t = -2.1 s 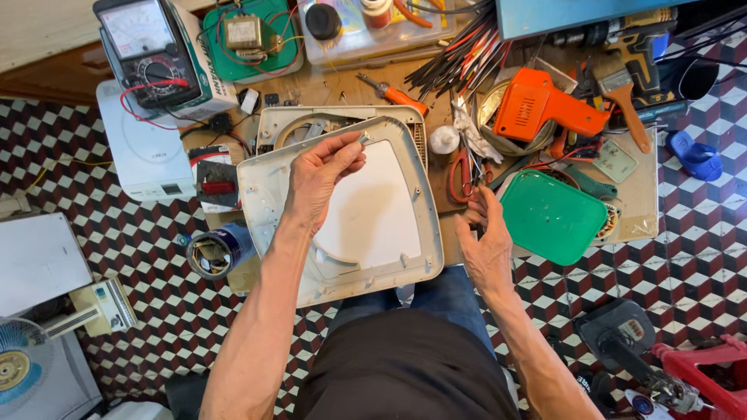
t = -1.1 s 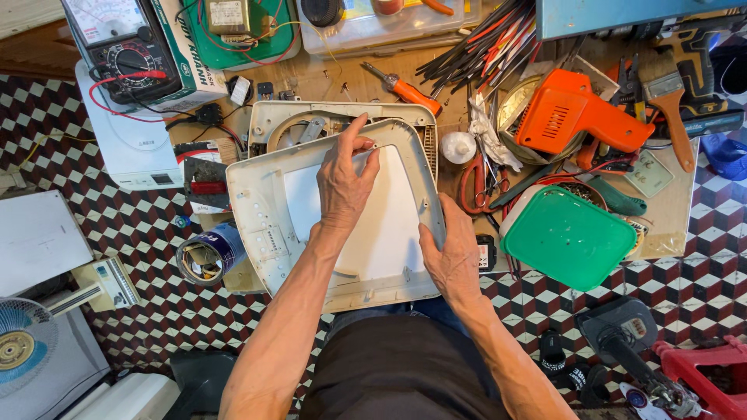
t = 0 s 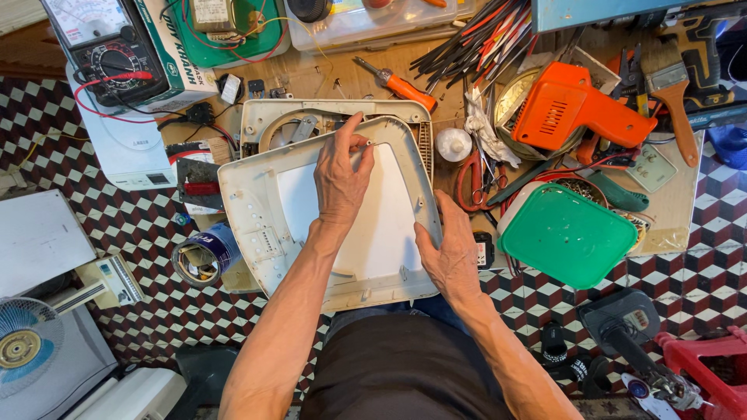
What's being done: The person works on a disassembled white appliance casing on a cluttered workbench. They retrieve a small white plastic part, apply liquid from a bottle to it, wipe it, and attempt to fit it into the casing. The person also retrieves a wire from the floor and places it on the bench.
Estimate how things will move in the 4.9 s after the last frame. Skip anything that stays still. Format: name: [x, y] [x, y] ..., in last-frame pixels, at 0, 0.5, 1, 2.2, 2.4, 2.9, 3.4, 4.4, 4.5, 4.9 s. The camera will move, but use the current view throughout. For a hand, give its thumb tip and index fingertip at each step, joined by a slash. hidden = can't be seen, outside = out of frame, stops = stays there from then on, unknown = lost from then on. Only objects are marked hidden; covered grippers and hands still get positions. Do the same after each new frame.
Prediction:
white appliance casing cover: [331, 215] [331, 215] [330, 216] [318, 224] [320, 224] [319, 226] [323, 228] [328, 225] stops
left hand: [369, 149]/[357, 115] [371, 151]/[361, 118] [371, 152]/[360, 118] [366, 154]/[356, 117] [368, 156]/[354, 115] [358, 171]/[333, 131] [351, 167]/[344, 157] [372, 151]/[356, 152] stops
right hand: [419, 228]/[441, 192] [420, 228]/[441, 191] [419, 227]/[440, 191] [370, 140]/[379, 143] [371, 142]/[382, 143] [372, 143]/[383, 143] [371, 143]/[384, 145] [379, 143]/[391, 146] [379, 143]/[391, 145] [380, 154]/[384, 151]

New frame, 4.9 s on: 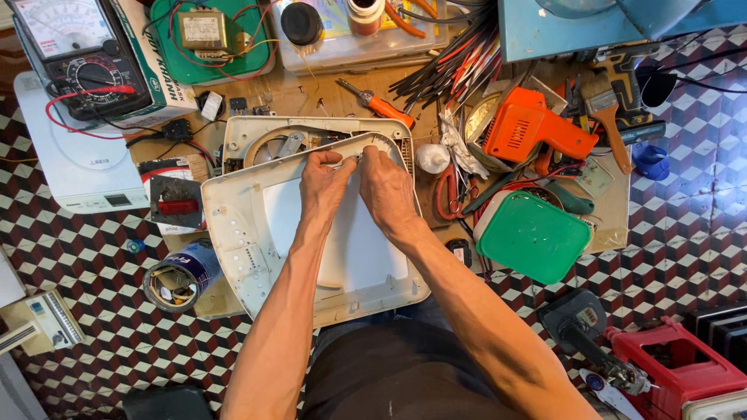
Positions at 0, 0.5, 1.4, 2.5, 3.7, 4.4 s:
white appliance casing cover: [315, 230] [320, 232] [317, 237] [319, 240] [324, 243] [324, 243]
crumpled white tissue: [459, 146] [452, 138] [388, 210] [367, 172] [416, 262] hidden
left hand: [354, 161]/[338, 160] [356, 163]/[337, 161] [355, 166]/[336, 165] [353, 171]/[343, 160] [414, 259]/[422, 247] [405, 327]/[411, 309]
right hand: [365, 165]/[369, 162] [461, 163]/[465, 149] [396, 202]/[403, 198] [364, 161]/[370, 156] [436, 230]/[412, 209] [444, 272]/[394, 247]

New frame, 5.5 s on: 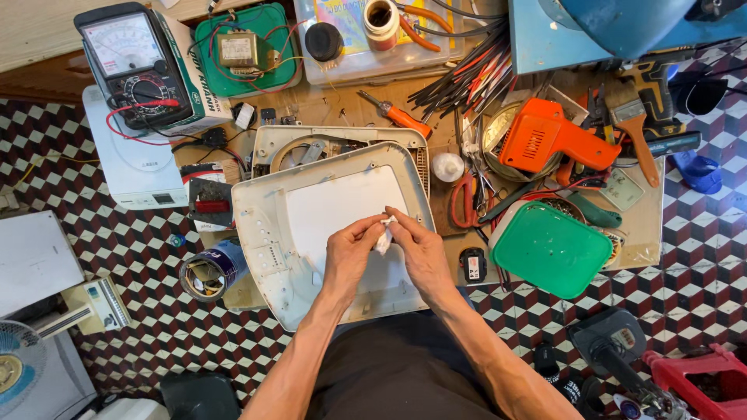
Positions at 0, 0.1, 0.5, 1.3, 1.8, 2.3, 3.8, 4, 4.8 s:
crumpled white tissue: [384, 234] [386, 228] [396, 224] [417, 216] [417, 214] [419, 213] [421, 213] [424, 211] [469, 200]
left hand: [381, 226]/[387, 218] [380, 222]/[388, 211] [373, 211]/[367, 195] [371, 170]/[364, 154] [367, 170]/[363, 155] [370, 167]/[365, 153] stops
right hand: [394, 227]/[389, 208] [390, 228]/[388, 205] [401, 222]/[400, 206] [410, 218]/[419, 212] [410, 216]/[419, 211] [412, 216]/[421, 210] [415, 215]/[424, 210] [420, 213]/[428, 209] [472, 194]/[477, 185]

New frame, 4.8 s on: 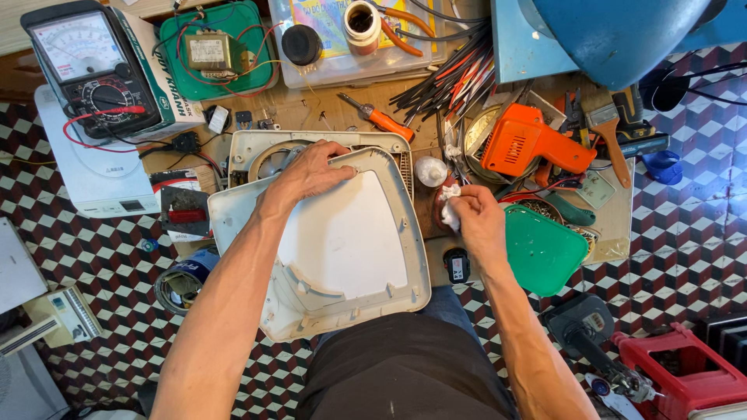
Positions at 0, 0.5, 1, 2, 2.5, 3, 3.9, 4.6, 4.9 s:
crumpled white tissue: [451, 205] [448, 201] [446, 206] [445, 207] [444, 214] [478, 154] stops
small torn tissue scrap: hidden hidden hidden hidden [413, 186] [394, 164] [416, 170] [421, 220] [410, 243]
white plastic glue bottle: [431, 170] [431, 170] [431, 170] [431, 170] [431, 170] [428, 164] [490, 206] [445, 252] [441, 265]
left hand: [351, 175]/[344, 153] [354, 170]/[344, 137] [377, 182]/[374, 160] [425, 216]/[430, 213] [412, 185]/[412, 183] [388, 171]/[394, 166] [407, 179]/[411, 164] [410, 238]/[412, 209] [402, 261]/[408, 231]
right hand: [453, 199]/[457, 189] [454, 209]/[454, 191] [446, 220]/[457, 201] [440, 227]/[448, 199] [440, 232]/[446, 212] [427, 186]/[450, 154] [475, 220]/[508, 183] [432, 281]/[451, 233] [425, 296]/[447, 246]

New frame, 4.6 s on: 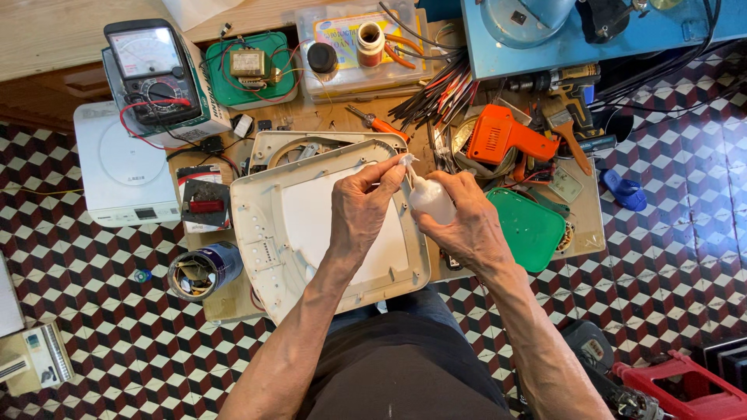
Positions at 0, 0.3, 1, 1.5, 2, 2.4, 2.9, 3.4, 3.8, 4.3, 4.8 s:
small torn tissue scrap: [407, 160] [400, 175] [392, 237] [391, 228] hidden hidden hidden hidden hidden hidden hidden
white plastic glue bottle: [430, 199] [426, 214] [422, 282] [401, 291] [424, 293] [465, 308] [630, 373] outside outside outside outside
glossy black refrigerator door: hidden hidden hidden hidden hidden hidden [655, 73] [655, 73] [655, 73] [655, 73] outside
left hand: [400, 171]/[401, 157] [395, 184]/[398, 171] [395, 246]/[397, 242] [366, 223]/[398, 222] [400, 231]/[406, 224] [484, 288]/[473, 282] [676, 359]/[671, 329] outside outside outside outside
right hand: [420, 218]/[432, 177] [416, 233]/[430, 188] [421, 296]/[413, 247] [407, 290]/[402, 236] [455, 267]/[403, 243] [489, 318]/[463, 274] [626, 385]/[588, 333] outside/[746, 373] outside outside outside

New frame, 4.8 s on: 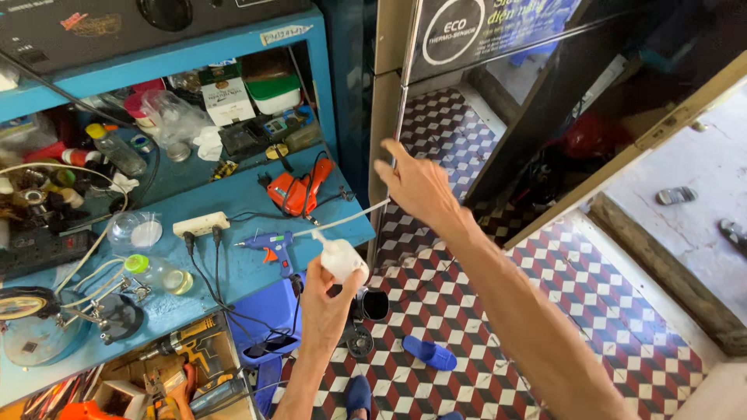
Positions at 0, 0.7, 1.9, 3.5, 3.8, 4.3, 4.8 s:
white plastic glue bottle: [342, 260] [382, 243] [501, 64] hidden hidden hidden hidden
glossy black refrigerator door: [502, 157] [525, 157] [643, 78] [539, 259] [539, 259] [539, 259] [502, 262]
dark cylindrical container: [372, 306] [372, 306] [372, 306] [372, 306] [372, 306] [397, 249] [362, 268]
left hand: [360, 271]/[342, 250] [403, 256]/[352, 229] [509, 77]/[494, 65] [408, 276]/[404, 278] [410, 281]/[411, 279] [419, 260]/[417, 255] [367, 286]/[364, 287]
right hand: [381, 172]/[386, 147] [460, 123]/[467, 118] [563, 138]/[571, 124] [484, 296]/[488, 294] [468, 270]/[474, 257] [490, 288]/[497, 281] [453, 274]/[455, 271]

